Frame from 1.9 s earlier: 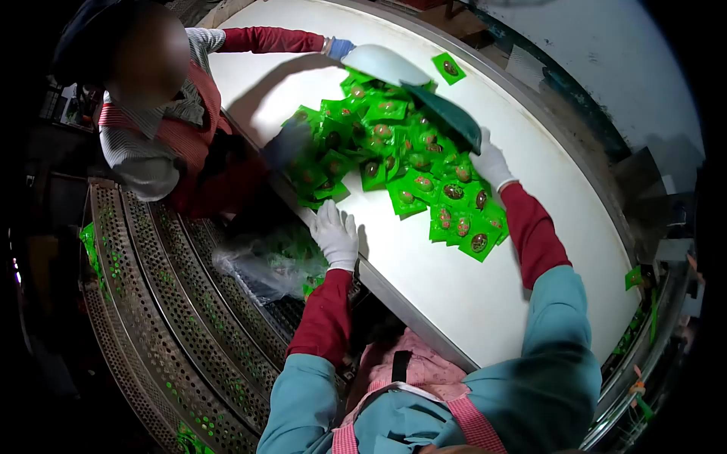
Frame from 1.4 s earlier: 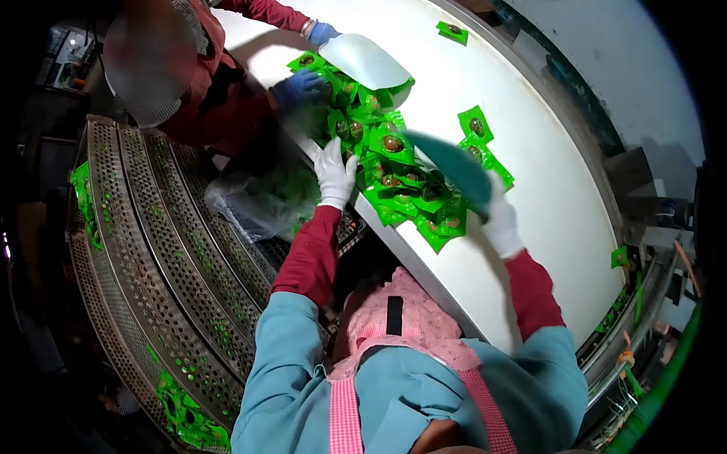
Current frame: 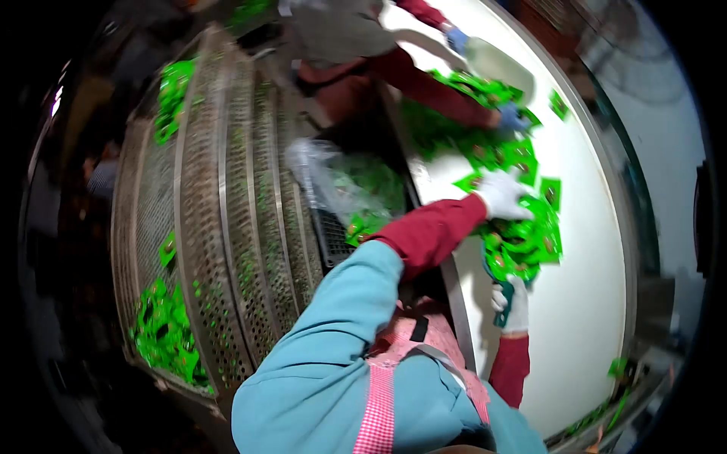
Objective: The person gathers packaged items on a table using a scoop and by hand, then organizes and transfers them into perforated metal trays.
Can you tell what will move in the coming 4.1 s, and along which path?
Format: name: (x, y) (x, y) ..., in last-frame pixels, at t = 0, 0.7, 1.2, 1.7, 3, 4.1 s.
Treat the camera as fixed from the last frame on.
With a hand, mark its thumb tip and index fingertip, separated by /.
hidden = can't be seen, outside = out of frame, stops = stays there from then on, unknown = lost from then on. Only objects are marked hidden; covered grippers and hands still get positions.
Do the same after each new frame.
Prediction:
dark green plastic scoop: (508, 259) (218, 215) (126, 262) (111, 256) (596, 270) (560, 391)
bunch of green snack packets: (520, 233) (223, 145) (132, 271) (154, 284) hidden hidden
left hand: (530, 221)/(521, 196) (164, 144)/(162, 114) (116, 284)/(110, 280) (149, 308)/(135, 296) (472, 219)/(476, 208) (468, 218)/(469, 214)
right hand: (512, 274)/(501, 280) (243, 221)/(254, 253) (138, 269)/(134, 254) (140, 262)/(127, 231) (576, 300)/(597, 302) (531, 406)/(544, 418)

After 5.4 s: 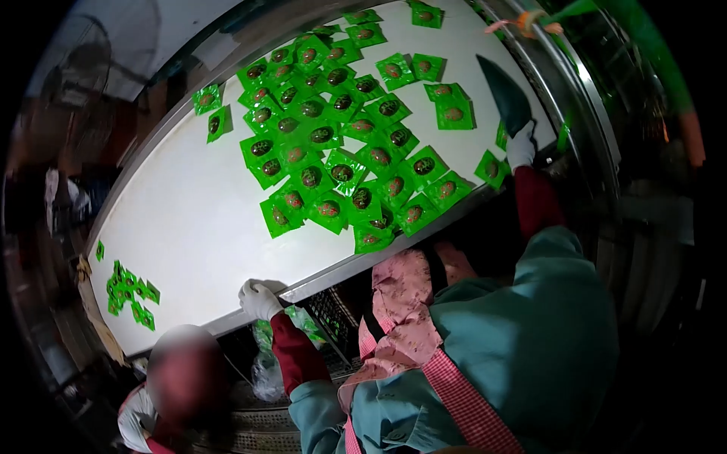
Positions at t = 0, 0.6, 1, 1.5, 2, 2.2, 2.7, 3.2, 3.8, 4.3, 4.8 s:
dark green plastic scoop: (507, 96) (309, 178) (467, 14) (315, 29) (263, 209) (294, 245) (421, 196) (305, 245) (297, 257) outside outside
bunch of green snack packets: (358, 182) (312, 228) (305, 222) (305, 222) (293, 250) (326, 276) (302, 246) (266, 250) (267, 329) outside outside
left hand: (255, 285)/(252, 282) (275, 268)/(266, 269) (278, 273)/(268, 272) (278, 273)/(268, 270) (274, 275)/(253, 281) (271, 277)/(251, 282) (260, 245)/(239, 246) (253, 242)/(237, 245) (240, 290)/(208, 288) outside outside
right hand: (509, 135)/(531, 121) (354, 211)/(360, 169) (477, 46)/(488, 40) (351, 51)/(361, 60) (306, 183)/(281, 167) (342, 203)/(314, 195) (462, 185)/(465, 186) (312, 245)/(321, 245) (320, 251)/(323, 249) outside outside

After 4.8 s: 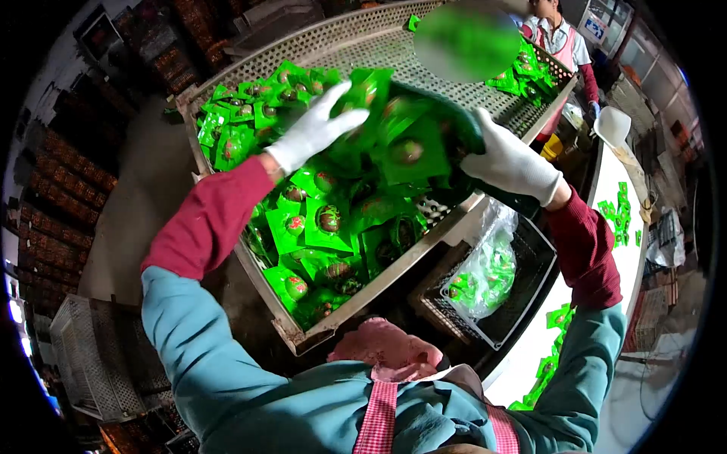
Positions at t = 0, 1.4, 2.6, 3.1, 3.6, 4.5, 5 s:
dark green plastic scoop: (437, 131) (550, 423) (557, 436) (577, 354) (540, 391) (530, 380) (535, 401)
bunch of green snack packets: hidden (567, 369) (567, 369) (561, 362) (539, 381) (554, 371) (557, 393)
left hand: (363, 115)/(349, 84) (557, 269)/(573, 258) (550, 337)/(562, 323) (552, 334)/(564, 320) (552, 335)/(564, 320) (553, 358)/(558, 342) (569, 385)/(571, 372)
right hand: (470, 159)/(468, 118) (520, 422)/(521, 426) (540, 439)/(536, 447) (557, 387)/(561, 386) (516, 420)/(521, 419) (527, 385)/(518, 390) (527, 408)/(522, 408)

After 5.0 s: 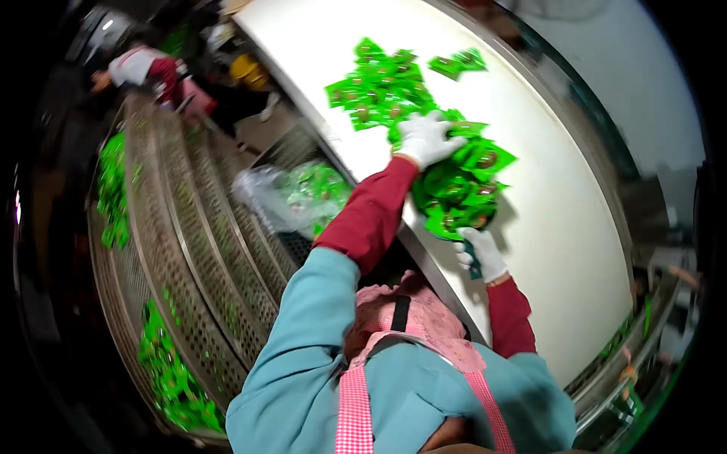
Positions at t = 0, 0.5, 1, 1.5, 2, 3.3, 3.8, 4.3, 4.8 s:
dark green plastic scoop: (460, 210) (390, 340) (153, 437) (123, 406) (181, 198) (464, 63) (435, 134) (571, 281) (467, 215)
bunch of green snack packets: (460, 176) (344, 302) (130, 430) (165, 427) hidden hidden hidden hidden hidden
bunch of green snack packets: (381, 85) (381, 85) (381, 85) (381, 85) (381, 85) (417, 114) (435, 188) (442, 183) (459, 169)
left hand: (463, 142)/(449, 129) (294, 201)/(246, 139) (104, 403)/(104, 393) (180, 441)/(169, 436) (133, 401)/(121, 386) (405, 160)/(385, 145) (376, 155)/(358, 144) (411, 118)/(394, 106) (452, 149)/(431, 132)
right hand: (462, 228)/(461, 234) (413, 353)/(414, 352) (151, 431)/(162, 434) (129, 388)/(108, 380) (263, 273)/(269, 216) (491, 88)/(497, 73) (492, 164)/(484, 133) (595, 314)/(600, 334) (472, 223)/(470, 241)

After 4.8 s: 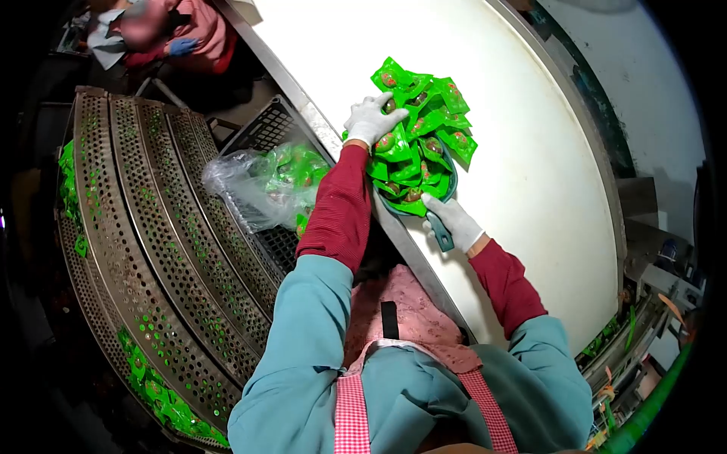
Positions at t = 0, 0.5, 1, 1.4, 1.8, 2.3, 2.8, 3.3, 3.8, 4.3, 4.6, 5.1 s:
dark green plastic scoop: (420, 184) (444, 226) outside outside outside (137, 423) (137, 422) (126, 416) (119, 417) (114, 411) stops
bunch of green snack packets: (418, 134) (430, 189) (180, 440) outside (202, 447) hidden hidden hidden hidden hidden hidden hidden
left hand: (408, 114)/(388, 95) (451, 136)/(429, 106) (71, 377)/(41, 284) outside/(137, 451) outside outside/(191, 452) outside outside outside/(215, 453) (179, 438)/(169, 434) (174, 434)/(159, 431) (176, 445)/(165, 438)
right hand: (425, 192)/(425, 210) (457, 243)/(443, 251) outside outside outside (164, 424)/(142, 405) (160, 424)/(140, 406) (153, 420)/(136, 399) stops

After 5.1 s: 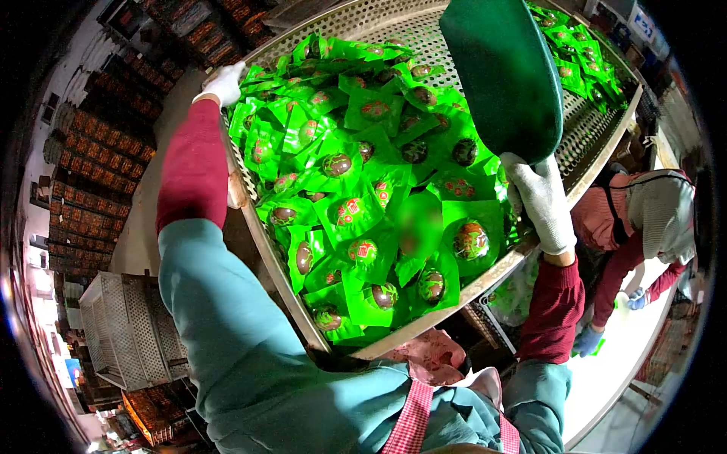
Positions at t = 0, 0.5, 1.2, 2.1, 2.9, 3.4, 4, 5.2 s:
dark green plastic scoop: (505, 77) (505, 81) (488, 83) (615, 304) outside (498, 438) (584, 387) (561, 407)
bunch of green snack packets: hidden hidden hidden (525, 450) (525, 450) (539, 435) (588, 388) (599, 392)
left hand: (236, 89)/(243, 71) (241, 103)/(249, 96) (239, 123)/(233, 119) (587, 240)/(591, 232) (483, 432)/(491, 441) (490, 422)/(505, 421) (568, 349)/(581, 351) (568, 363)/(578, 358)
right hand: (506, 159)/(516, 134) (508, 159)/(515, 133) (498, 157)/(502, 127) (581, 336)/(587, 328) outside (473, 427)/(464, 439) (550, 394)/(549, 393) (526, 422)/(528, 425)

